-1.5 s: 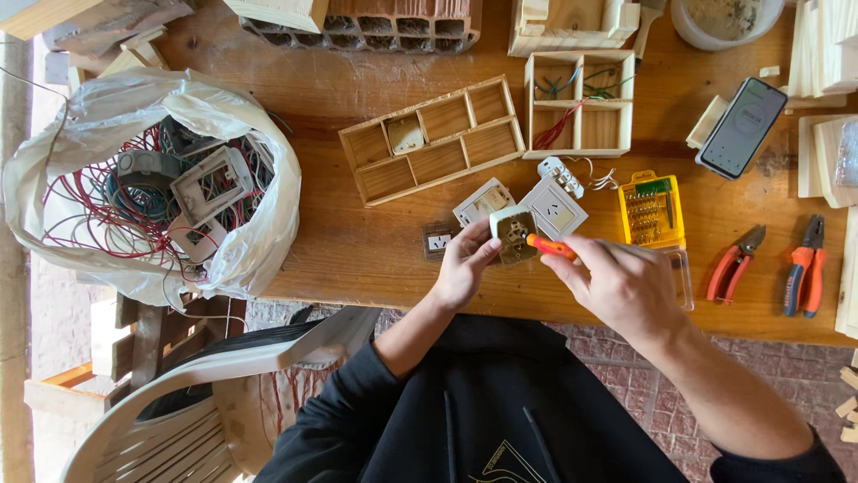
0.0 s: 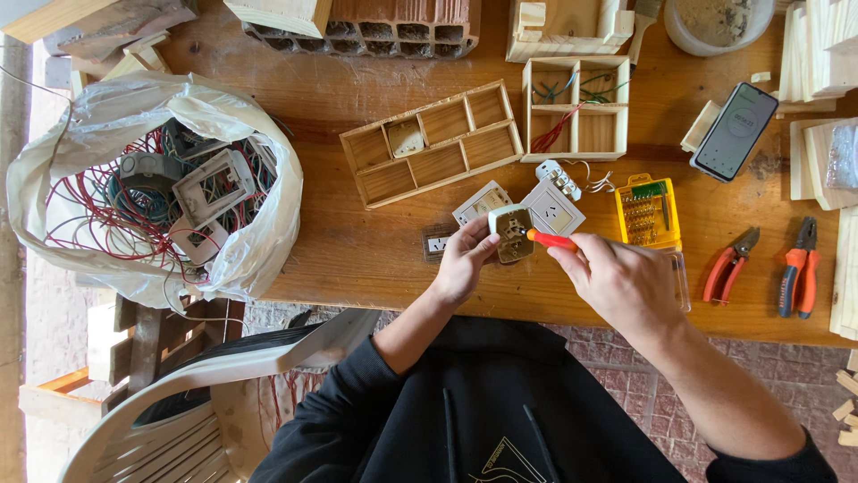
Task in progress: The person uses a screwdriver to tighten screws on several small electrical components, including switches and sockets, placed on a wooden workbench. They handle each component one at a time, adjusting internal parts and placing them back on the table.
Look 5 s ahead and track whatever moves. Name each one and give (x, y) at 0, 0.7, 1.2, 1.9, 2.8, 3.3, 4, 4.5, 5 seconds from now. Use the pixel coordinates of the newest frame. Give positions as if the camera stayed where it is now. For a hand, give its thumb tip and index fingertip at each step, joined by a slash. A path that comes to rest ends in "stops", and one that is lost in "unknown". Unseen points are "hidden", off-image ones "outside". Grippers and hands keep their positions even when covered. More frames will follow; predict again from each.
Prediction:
right hand: (559, 253)/(578, 245) (561, 258)/(554, 229) (562, 249)/(586, 255) (565, 245)/(563, 224) (560, 239)/(570, 217) (555, 252)/(571, 245) (550, 258)/(559, 242) (553, 248)/(568, 235) (552, 255)/(560, 242)

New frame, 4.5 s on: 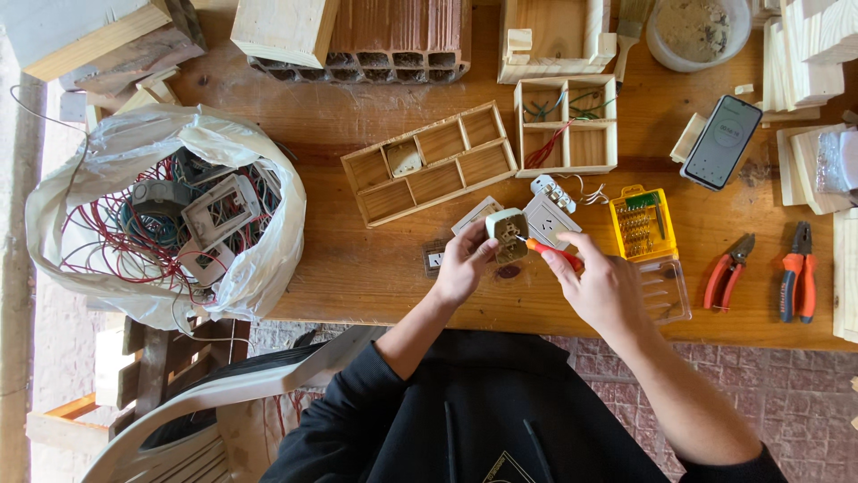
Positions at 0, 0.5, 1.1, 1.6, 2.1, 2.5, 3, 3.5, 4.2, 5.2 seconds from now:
right hand: (546, 257)/(561, 244) (546, 264)/(553, 251) (544, 268)/(550, 252) (542, 273)/(548, 255) (544, 275)/(543, 256) (541, 276)/(546, 256) (543, 259)/(556, 242) (534, 264)/(540, 251) (540, 258)/(546, 244) (537, 264)/(554, 260)

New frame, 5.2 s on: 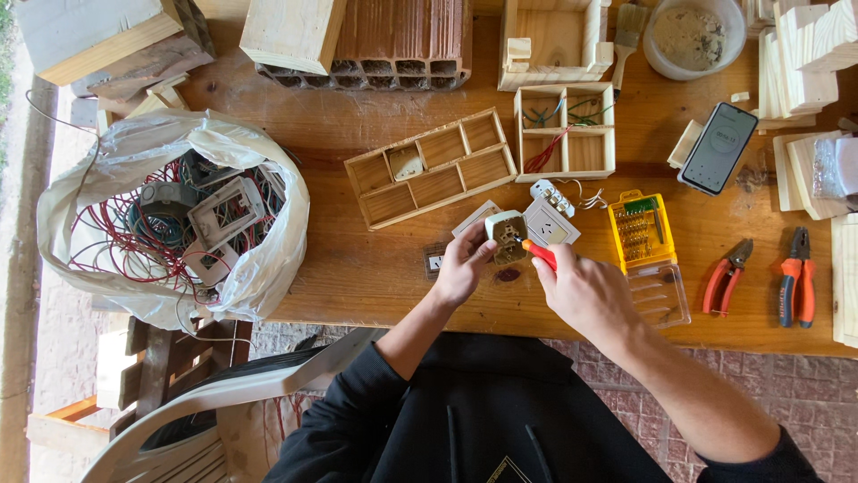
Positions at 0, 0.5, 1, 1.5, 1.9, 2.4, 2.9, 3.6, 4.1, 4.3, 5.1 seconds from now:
right hand: (536, 266)/(552, 262) (534, 258)/(541, 246) (525, 255)/(544, 256) (535, 252)/(553, 259) (538, 259)/(543, 243) (530, 254)/(544, 243) (528, 254)/(543, 252) (529, 251)/(541, 245) (527, 260)/(538, 245) (528, 264)/(539, 253) (525, 258)/(545, 247)

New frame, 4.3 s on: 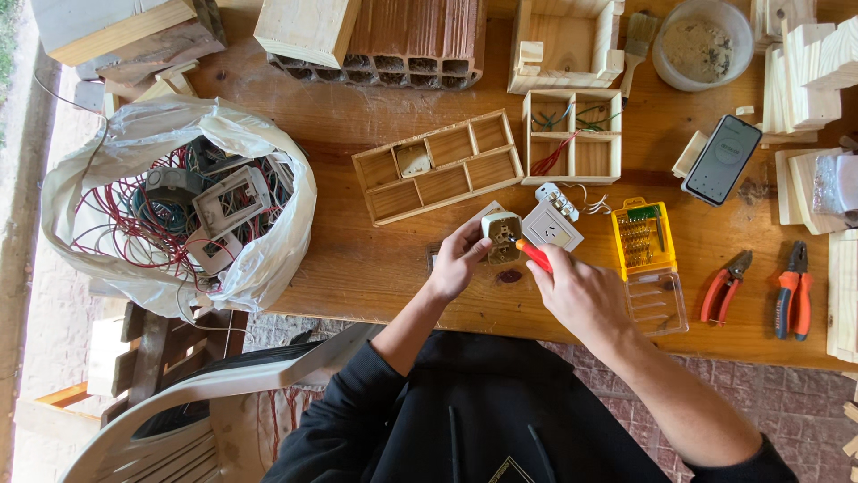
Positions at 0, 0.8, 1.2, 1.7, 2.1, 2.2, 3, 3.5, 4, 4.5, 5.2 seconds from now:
small square cream socket with brown interior: (503, 236) (500, 235) (508, 245) (511, 246) (514, 248) (518, 249) (516, 244) (518, 254) (511, 242) (507, 240) (502, 235)
left hand: (493, 239)/(497, 218) (492, 236)/(494, 216) (499, 247)/(502, 227) (501, 248)/(504, 227) (505, 251)/(507, 231) (509, 251)/(511, 231) (508, 246)/(510, 226) (510, 252)/(515, 236) (501, 246)/(505, 226) (494, 240)/(498, 221) (490, 237)/(491, 215)
right hand: (534, 265)/(545, 255) (532, 259)/(551, 250) (531, 270)/(557, 272) (540, 266)/(560, 272) (538, 268)/(557, 271) (538, 265)/(562, 273) (540, 266)/(557, 269) (542, 266)/(556, 257) (530, 258)/(561, 276) (530, 259)/(556, 268) (525, 259)/(552, 265)

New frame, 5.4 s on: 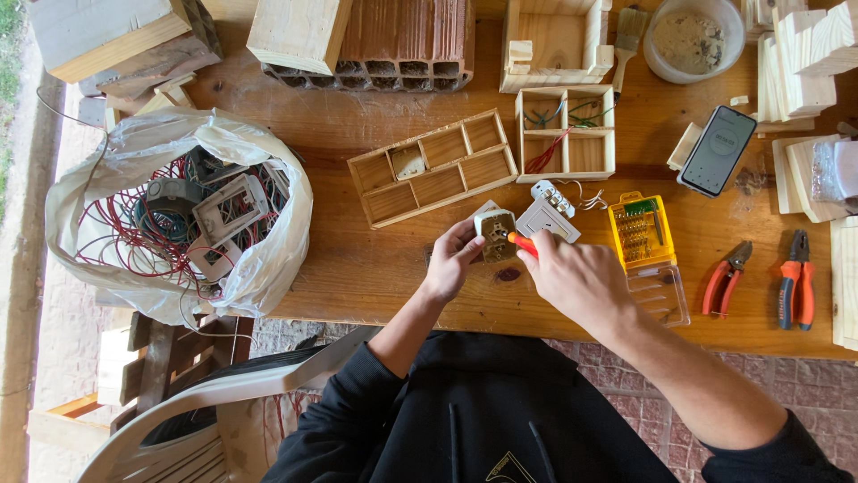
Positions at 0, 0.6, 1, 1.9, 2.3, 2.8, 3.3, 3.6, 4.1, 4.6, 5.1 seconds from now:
orange-red screwdriver: (526, 244) (527, 247) (523, 247) (533, 241) (532, 240) (530, 259) (543, 257) (554, 266) (533, 268) (528, 266) (530, 261)
small square cream socket with brown interior: (496, 233) (495, 231) (493, 231) (500, 225) (480, 207) (489, 214) (476, 220) (482, 236) (494, 243) (499, 243) (501, 241)
left hand: (484, 236)/(486, 216) (489, 235)/(488, 212) (486, 233)/(486, 211) (493, 232)/(492, 208) (488, 225)/(479, 194) (491, 232)/(484, 200) (468, 227)/(467, 205) (468, 241)/(474, 219) (482, 249)/(483, 219) (484, 246)/(487, 219) (484, 244)/(489, 220)
right hand: (523, 257)/(544, 255) (522, 261)/(544, 261) (517, 259)/(526, 240) (530, 254)/(539, 240) (535, 244)/(536, 267) (545, 243)/(531, 286) (537, 260)/(537, 256) (548, 272)/(549, 257) (521, 270)/(524, 258) stops

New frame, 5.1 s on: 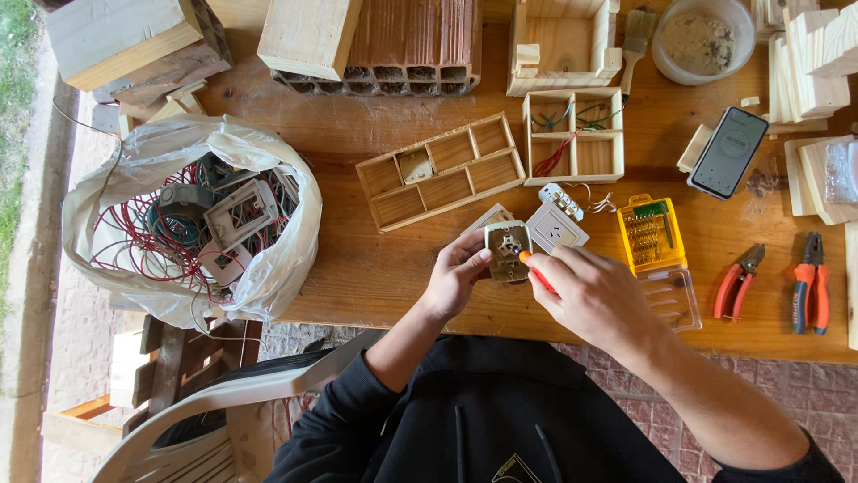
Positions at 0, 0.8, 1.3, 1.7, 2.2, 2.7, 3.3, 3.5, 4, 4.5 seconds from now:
orange-red screwdriver: (536, 268) (538, 262) (545, 263) (571, 287) (584, 300) (563, 285) (531, 270) (523, 255) (596, 272) (592, 320)
small square cream socket with brown interior: (508, 251) (504, 234) (514, 238) (523, 267) (530, 251) (521, 229) stops
white rectangular switch plate: (489, 219) (489, 219) (489, 219) (489, 219) (489, 219) (509, 214) (486, 216) (478, 222) (486, 228) (506, 271)
left hand: (491, 251)/(496, 227) (494, 247)/(490, 216) (501, 248)/(496, 215) (517, 267)/(514, 256) (509, 258)/(500, 251) (493, 259)/(483, 226) (473, 247)/(473, 231) (460, 252)/(470, 229) (490, 276)/(493, 238) (501, 325)/(489, 260)
right hand: (530, 276)/(532, 265) (531, 266)/(533, 254) (538, 263)/(542, 257) (564, 289)/(569, 285) (584, 301)/(584, 297) (577, 283)/(557, 291) (539, 263)/(526, 270) (529, 250)/(521, 253) (590, 280)/(601, 265) (596, 334)/(603, 315)

